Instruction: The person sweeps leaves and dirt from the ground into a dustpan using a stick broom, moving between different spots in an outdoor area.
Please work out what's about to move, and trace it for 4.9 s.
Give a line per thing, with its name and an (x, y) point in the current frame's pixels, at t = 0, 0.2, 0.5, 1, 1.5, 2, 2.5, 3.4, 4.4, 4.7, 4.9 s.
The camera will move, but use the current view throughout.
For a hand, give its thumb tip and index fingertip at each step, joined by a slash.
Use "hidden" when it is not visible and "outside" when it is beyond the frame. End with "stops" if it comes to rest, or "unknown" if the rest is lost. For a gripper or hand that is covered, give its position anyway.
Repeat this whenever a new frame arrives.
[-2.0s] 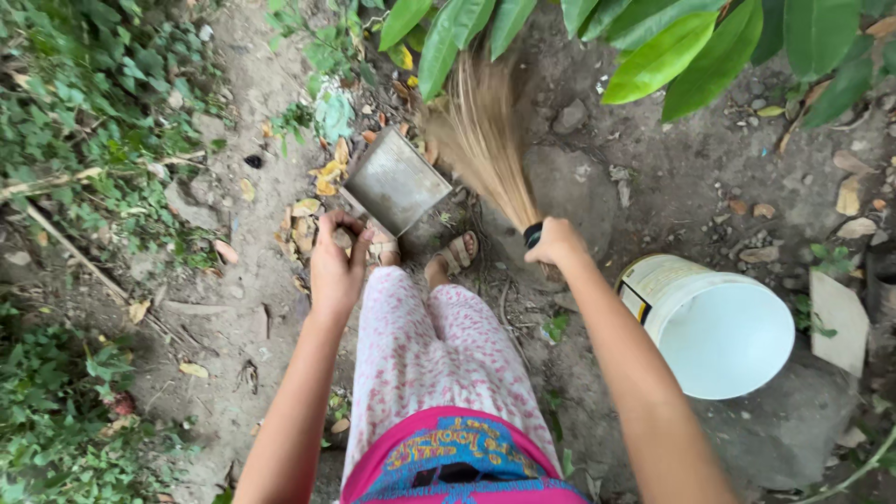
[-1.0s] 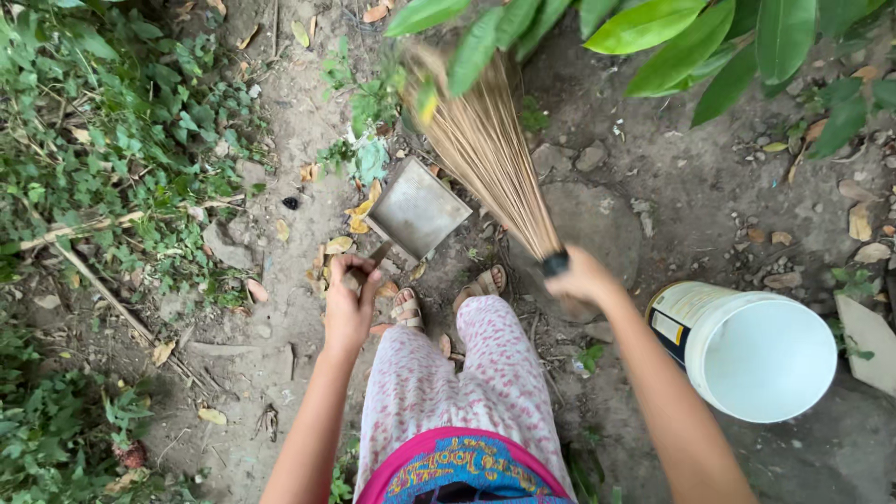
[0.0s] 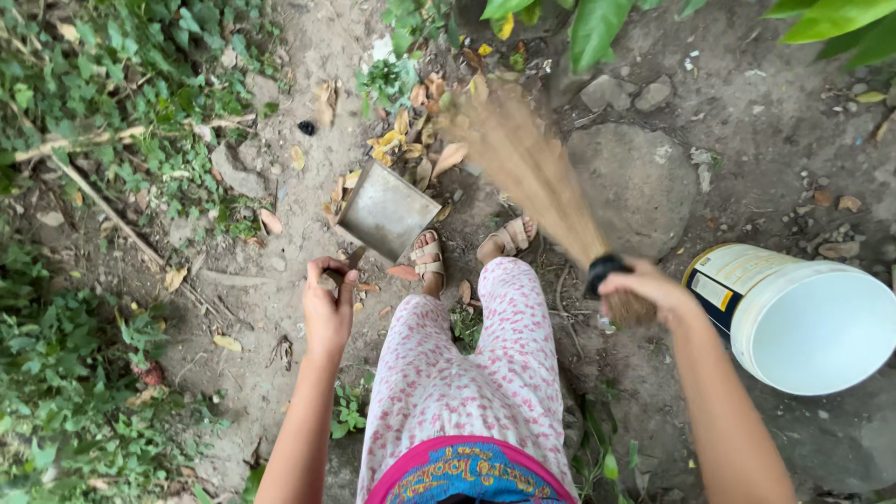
stick broom: (543, 193) (560, 139) (514, 192) (475, 201) (525, 237) (506, 248) (490, 256) (494, 174) (472, 140) (441, 119) (385, 128)
long-handled metal dustpan: (386, 213) (389, 204) (392, 204) (403, 205) (414, 223) (422, 229) (403, 238) (311, 250) (311, 206) (238, 255) (167, 273)
pile of dry leaves: (406, 140) (406, 138) (398, 139) (397, 137) (388, 162) stops
left hand: (353, 272)/(337, 267) (356, 275)/(340, 270) (357, 274)/(342, 268) (375, 273)/(359, 268) (380, 279)/(365, 272) (384, 285)/(370, 277) (365, 293)/(351, 286) (304, 311)/(289, 311) (293, 290)/(277, 293) (207, 330)/(190, 339) (128, 348)/(109, 357)
right hand: (600, 285)/(594, 273) (535, 235)/(538, 234) (574, 273)/(570, 268) (505, 288)/(508, 283) (539, 308)/(534, 311) (516, 309)/(508, 312) (496, 314)/(494, 317) (572, 222)/(574, 221) (527, 182)/(530, 179) (498, 164)/(503, 169) (428, 133)/(422, 156)

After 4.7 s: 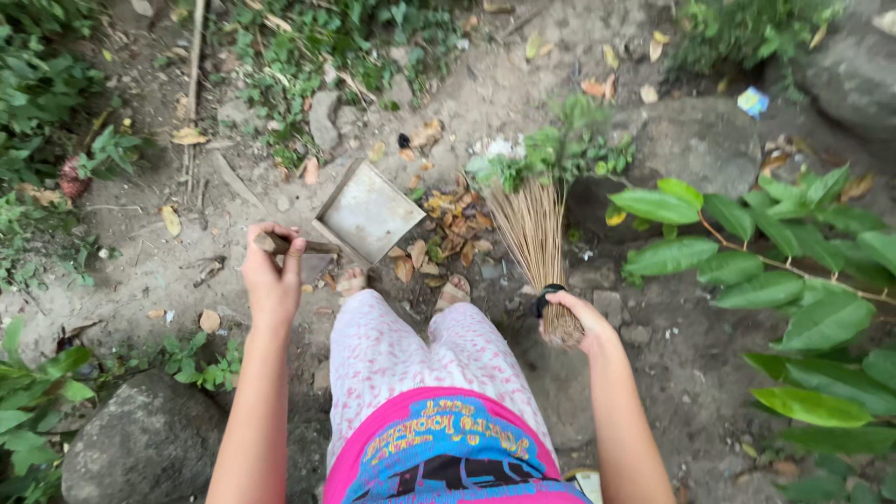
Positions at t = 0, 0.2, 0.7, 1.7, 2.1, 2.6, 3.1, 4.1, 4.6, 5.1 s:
stick broom: (536, 241) (509, 218) (422, 151) (437, 3) (398, 128) (392, 58) (362, 83) (524, 66) (502, 85) (488, 121)
long-handled metal dustpan: (368, 213) (319, 183) (209, 33) outside outside outside outside outside outside (559, 43)
left hand: (299, 238)/(285, 234) (241, 202)/(224, 197) (119, 6)/outside outside outside outside outside outside outside outside
right hand: (548, 299)/(544, 303) (534, 247)/(514, 254) (436, 193)/(418, 181) (414, 22)/(402, 13) (346, 111)/(348, 105) (342, 33)/(341, 30) (313, 53)/(316, 52) (488, 44)/(486, 34) (482, 53)/(481, 57) (447, 102)/(451, 100)

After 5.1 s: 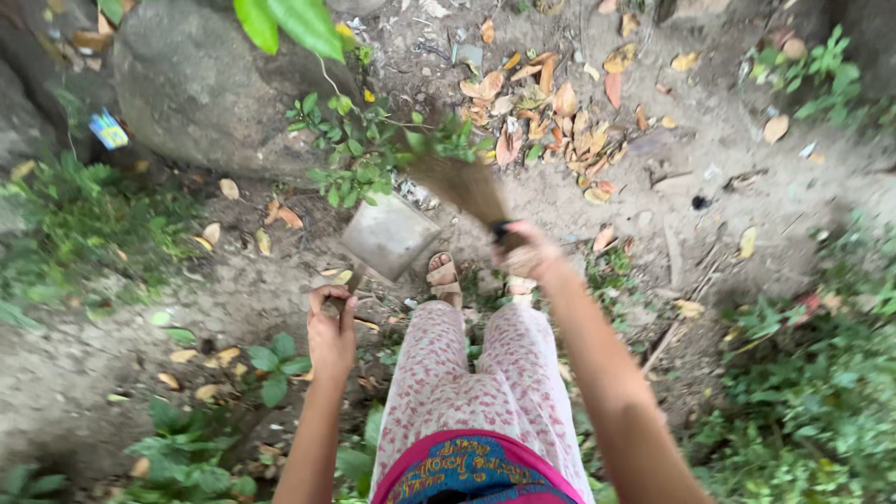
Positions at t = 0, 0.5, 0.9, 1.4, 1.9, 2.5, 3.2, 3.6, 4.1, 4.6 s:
stick broom: (469, 193) (525, 193) (639, 161) (692, 159) (555, 121) (531, 63) outside (626, 31) (784, 199) outside
long-handled metal dustpan: (388, 235) (450, 219) (493, 190) (574, 157) (564, 157) (528, 88) (528, 16) (552, 11) (730, 67) outside
pile of dry leaves: (549, 119) (549, 119) (619, 53) (611, 87) stops
left hand: (353, 300)/(340, 296) (397, 277)/(385, 270) (457, 257)/(445, 250) (532, 225)/(522, 218) (526, 210)/(515, 203) (496, 143)/(484, 130) (485, 90)/(474, 75) (516, 70)/(508, 54) (712, 91)/(715, 69) outside
right hand: (513, 226)/(500, 230) (555, 259)/(540, 259) (653, 221)/(634, 226) (700, 207)/(676, 219) (596, 157)/(576, 174) (572, 112)/(554, 123) (571, 12)/(545, 33) (640, 77)/(616, 83) (775, 281)/(735, 267) outside/(870, 378)

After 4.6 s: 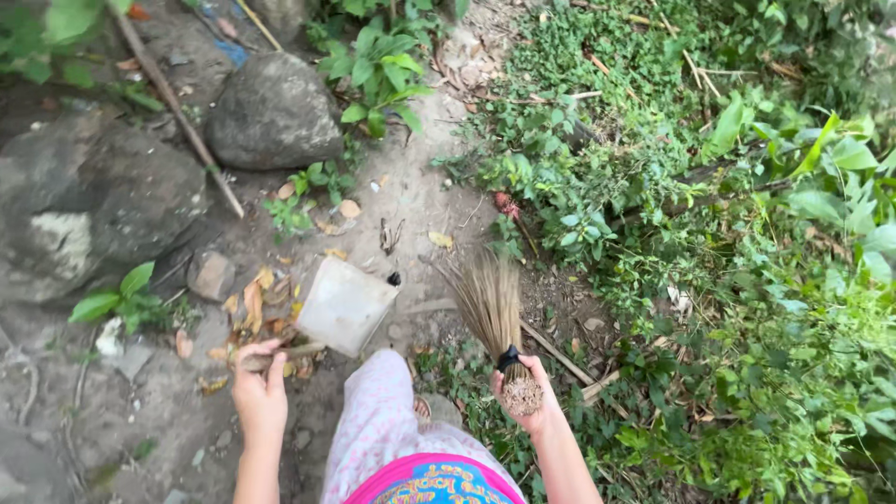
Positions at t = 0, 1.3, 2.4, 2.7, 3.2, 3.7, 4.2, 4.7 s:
stick broom: (497, 319) (555, 25) outside (524, 18) outside outside outside outside
long-handled metal dustpan: (344, 305) outside outside outside outside outside outside outside
left hand: (279, 354)/(267, 351) outside outside outside outside outside outside outside
right hand: (521, 355)/(501, 364) (582, 49)/(563, 62) (526, 4)/(522, 25) (522, 30)/(526, 49) outside outside outside outside

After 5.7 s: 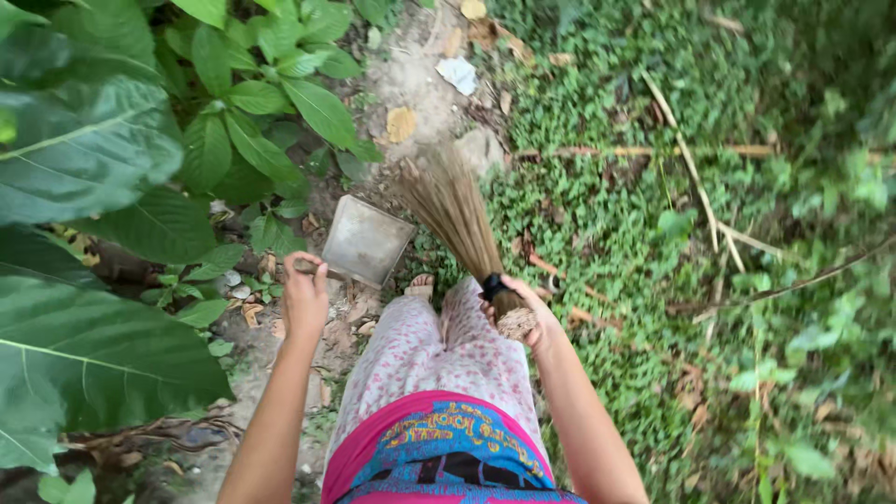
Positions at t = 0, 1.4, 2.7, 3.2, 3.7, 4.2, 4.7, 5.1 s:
stick broom: (465, 231) (423, 123) (401, 269) (374, 329) (319, 437) (329, 436) (319, 437) (347, 367)
long-handled metal dustpan: (365, 242) (359, 252) (326, 402) (324, 454) (332, 491) outside outside (330, 503)
left hand: (322, 265)/(308, 258) (382, 325)/(371, 332) (367, 458)/(358, 464) outside outside outside outside outside
right hand: (511, 273)/(489, 285) (447, 183)/(451, 192) (429, 306)/(438, 315) (424, 340)/(431, 345) (391, 405)/(402, 409) (374, 410)/(386, 422) (372, 410)/(388, 420) (378, 360)/(397, 340)

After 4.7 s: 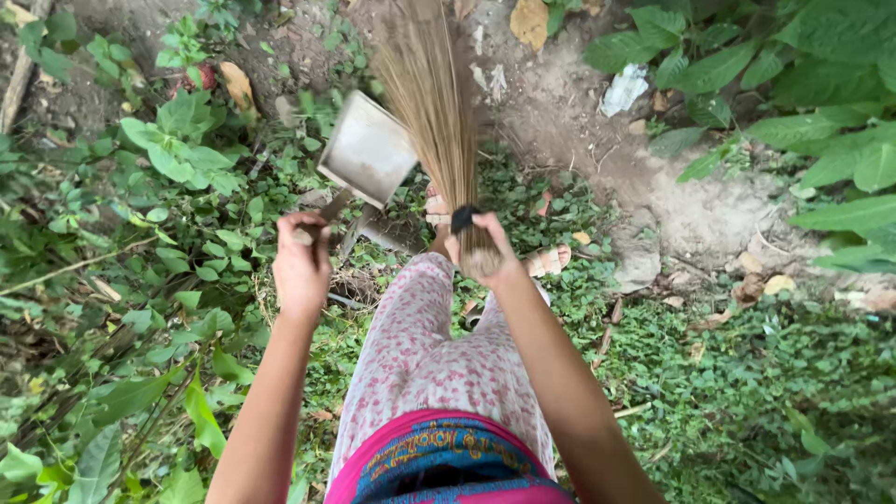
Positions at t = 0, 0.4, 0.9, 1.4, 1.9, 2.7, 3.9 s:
stick broom: (441, 133) (519, 176) (493, 183) (652, 233) (546, 137) (557, 145) (544, 159)
long-handled metal dustpan: (368, 150) (373, 161) (382, 170) (435, 128) (463, 142) (451, 131) (437, 129)
crumpled white wrapper: (624, 90) (624, 90) (624, 90) (624, 90) (587, 20) (516, 40) (475, 41)
broad yellow leaf: (529, 21) (529, 21) (529, 21) (529, 21) (574, 17) hidden outside
left hand: (325, 232)/(310, 226) (324, 231)/(314, 223) (339, 235)/(327, 224) (365, 214)/(354, 203) (391, 214)/(381, 203) (383, 206)/(371, 194) (373, 197)/(360, 185)
right hand: (482, 223)/(457, 233) (541, 235)/(541, 243) (517, 242)/(513, 247) (639, 299)/(620, 293) (526, 223)/(521, 223) (561, 260)/(562, 249) (526, 226)/(521, 229)

